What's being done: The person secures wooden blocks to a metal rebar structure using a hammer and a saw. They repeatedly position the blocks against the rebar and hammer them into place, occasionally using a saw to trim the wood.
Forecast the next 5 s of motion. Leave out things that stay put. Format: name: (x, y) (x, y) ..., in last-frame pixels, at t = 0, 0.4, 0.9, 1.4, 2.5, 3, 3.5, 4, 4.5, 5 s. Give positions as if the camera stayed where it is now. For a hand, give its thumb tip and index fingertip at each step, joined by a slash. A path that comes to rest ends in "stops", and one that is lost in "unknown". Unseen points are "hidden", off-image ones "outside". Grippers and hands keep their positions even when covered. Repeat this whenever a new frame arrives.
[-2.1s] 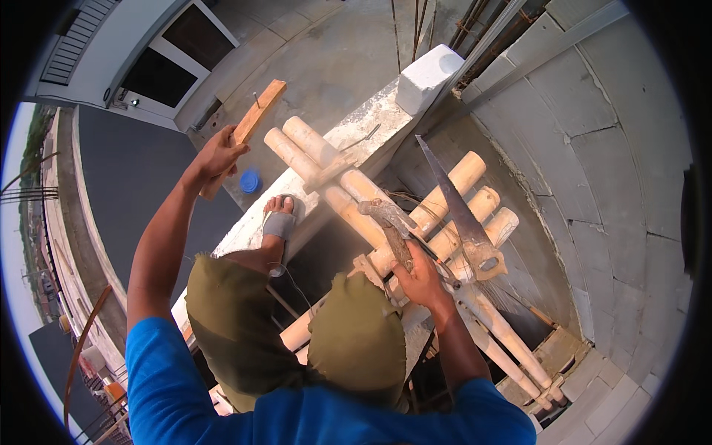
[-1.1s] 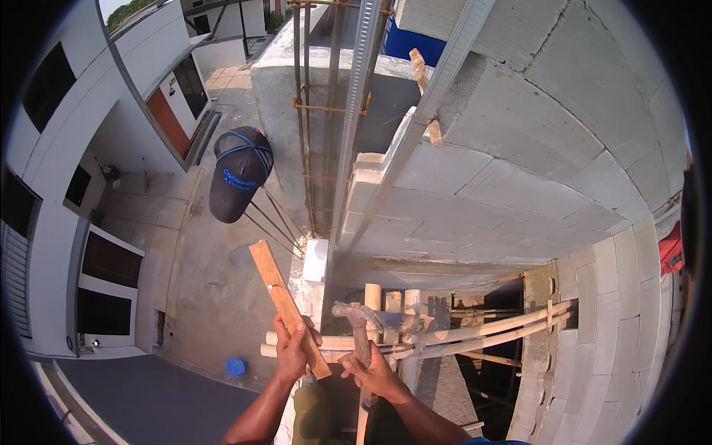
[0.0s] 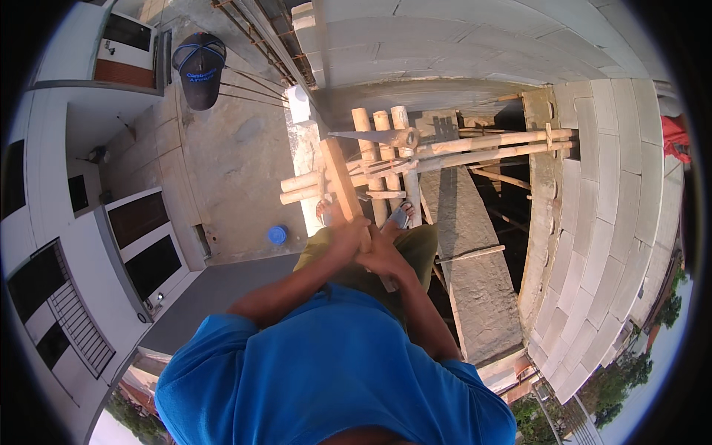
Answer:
wooden block with nail: (347, 200) (404, 187) (433, 180) (391, 123) (296, 20) (298, 18) (280, 5) (272, 2) outside outside
claw hammer with wooden handle: (378, 267) (427, 257) (460, 254) (401, 180) (246, 111) (254, 90) (260, 91) (252, 98) (252, 97) (254, 107)
left hand: (364, 221)/(350, 205) (422, 211)/(403, 194) (455, 207)/(432, 187) (395, 123)/(379, 124) (223, 82)/(214, 87) (236, 52)/(236, 51) (242, 51)/(244, 48) (234, 63)/(235, 61) (235, 65)/(223, 64) (245, 76)/(243, 78)
right hand: (358, 256)/(365, 228) (407, 246)/(421, 216) (445, 244)/(449, 218) (416, 183)/(426, 157) (293, 42)/(316, 33) (314, 62)/(329, 34) (300, 20)/(303, 7) (289, 15)/(292, 8) outside outside

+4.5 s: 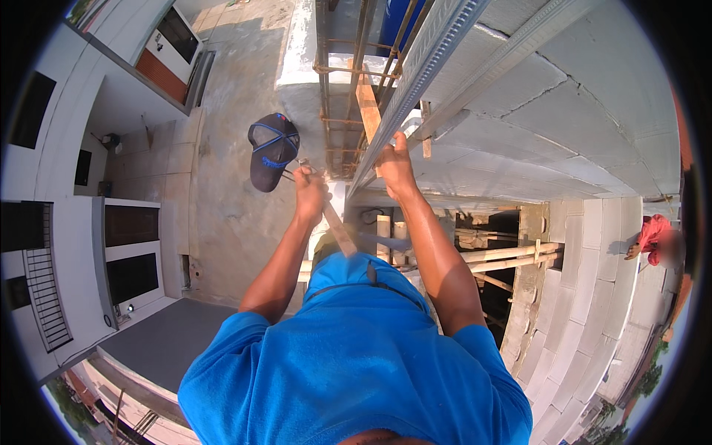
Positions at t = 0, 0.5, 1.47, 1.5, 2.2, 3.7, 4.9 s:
wooden block with nail: (372, 122) (374, 113) (373, 116) (372, 115) (371, 108) (364, 103) (375, 135)
claw hammer with wooden handle: (329, 212) (332, 226) (294, 199) (291, 194) (283, 88) (310, 54) (258, 169)
left hand: (321, 176)/(309, 170) (333, 196)/(327, 193) (299, 191)/(301, 192) (296, 187)/(297, 187) (291, 87)/(288, 84) (309, 63)/(303, 64) (274, 165)/(268, 169)
right hand: (381, 138)/(382, 132) (383, 133)/(378, 128) (382, 139)/(376, 134) (383, 139)/(376, 134) (381, 128)/(378, 123) (374, 124)/(370, 124) (389, 167)/(378, 162)

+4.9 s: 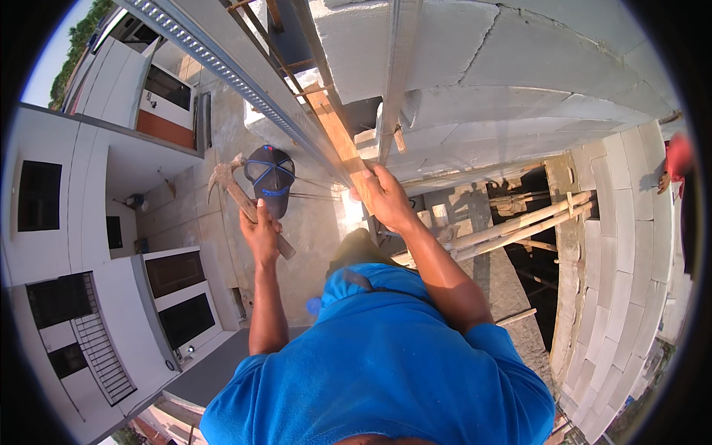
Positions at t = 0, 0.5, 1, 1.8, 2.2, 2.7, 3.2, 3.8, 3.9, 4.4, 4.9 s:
wooden block with nail: (344, 145) (365, 172) (420, 201) (480, 275) (420, 289) (392, 315) (359, 297) (360, 293) (360, 296) (365, 308) (374, 311)
claw hammer with wooden handle: (249, 208) (264, 226) (445, 256) (497, 281) (509, 267) (447, 280) (389, 275) (380, 284) (382, 282) (382, 284) (382, 300)
left hand: (261, 200)/(260, 205) (281, 219)/(279, 224) (459, 268)/(453, 264) (490, 278)/(485, 273) (427, 294)/(418, 294) (395, 320)/(393, 319) (358, 295)/(361, 299) (358, 296)/(363, 300) (358, 298)/(360, 302) (365, 311)/(370, 315) (373, 311)/(378, 311)
right hand: (366, 172)/(357, 168) (395, 209)/(386, 195) (432, 303)/(435, 271) (493, 326)/(489, 300) (506, 300)/(509, 285) (447, 291)/(445, 286) (385, 273)/(387, 272) (378, 281)/(378, 275) (379, 282)/(378, 276) (387, 289)/(384, 280) (389, 301)/(383, 295)

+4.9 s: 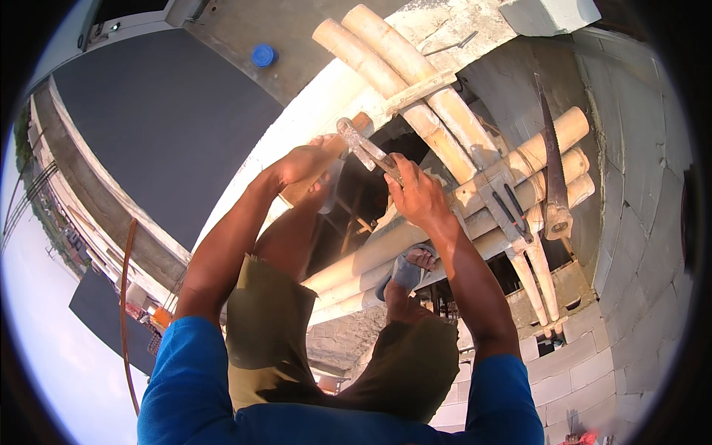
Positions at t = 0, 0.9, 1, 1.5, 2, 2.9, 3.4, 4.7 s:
wooden block with nail: (330, 150) (297, 125) (312, 113) (322, 121) (319, 107) (295, 120) (216, 162) outside
claw hammer with wooden handle: (380, 159) (426, 135) (423, 138) (394, 162) (419, 172) (416, 164) (539, 197) outside
left hand: (331, 149)/(338, 158) (330, 138)/(323, 119) (342, 129)/(334, 114) (351, 129)/(346, 115) (350, 122)/(345, 109) (300, 124)/(300, 121) (214, 176)/(226, 170) outside
right hand: (389, 179)/(396, 153) (423, 161)/(423, 137) (426, 166)/(430, 137) (414, 184)/(411, 155) (413, 186)/(416, 159) (420, 188)/(421, 164) (530, 224)/(538, 198) outside

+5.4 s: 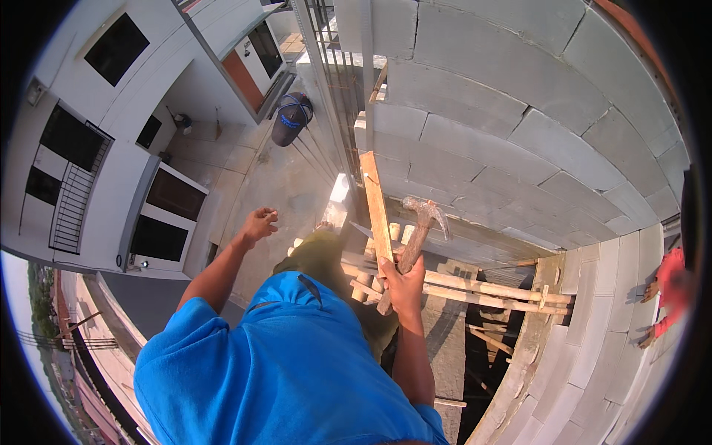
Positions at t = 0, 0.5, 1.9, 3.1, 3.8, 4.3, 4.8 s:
wooden block with nail: (377, 215) (352, 135) (340, 101) (347, 92) (349, 84) (345, 75) (346, 78)
claw hammer with wooden handle: (408, 254) (381, 166) (357, 127) (362, 131) (366, 123) (368, 113) (371, 114)
left hand: (277, 212)/(277, 212) (294, 99)/(297, 101) (345, 95)/(351, 102) (349, 85)/(353, 96) (350, 85)/(355, 97) (350, 79)/(355, 93) (351, 79)/(354, 94)
right hand: (383, 260)/(400, 253) (355, 171)/(370, 171) (341, 129)/(352, 130) (353, 137)/(372, 127) (354, 128)/(360, 128) (353, 113)/(363, 110) (357, 117)/(364, 116)

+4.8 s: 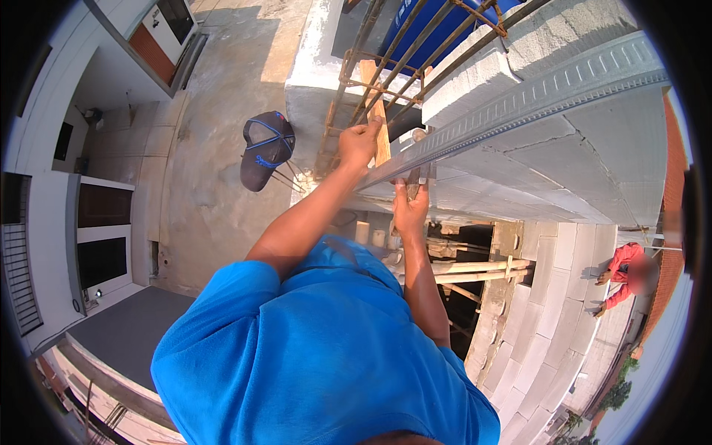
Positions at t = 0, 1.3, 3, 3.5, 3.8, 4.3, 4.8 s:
claw hammer with wooden handle: (414, 181) (362, 227) (284, 226) (248, 115) (286, 64) (346, 51) (354, 26)
left hand: (380, 119)/(379, 137) (379, 120)/(381, 131) (297, 236)/(289, 225) (254, 128)/(246, 138) (287, 71)/(274, 81) (336, 53)/(318, 51) (349, 30)/(336, 34)
right hand: (396, 185)/(401, 178) (372, 216)/(377, 208) (402, 180)/(400, 170) (384, 150)/(382, 161) (387, 147)/(378, 156) (382, 151)/(387, 141) (383, 152)/(385, 142)

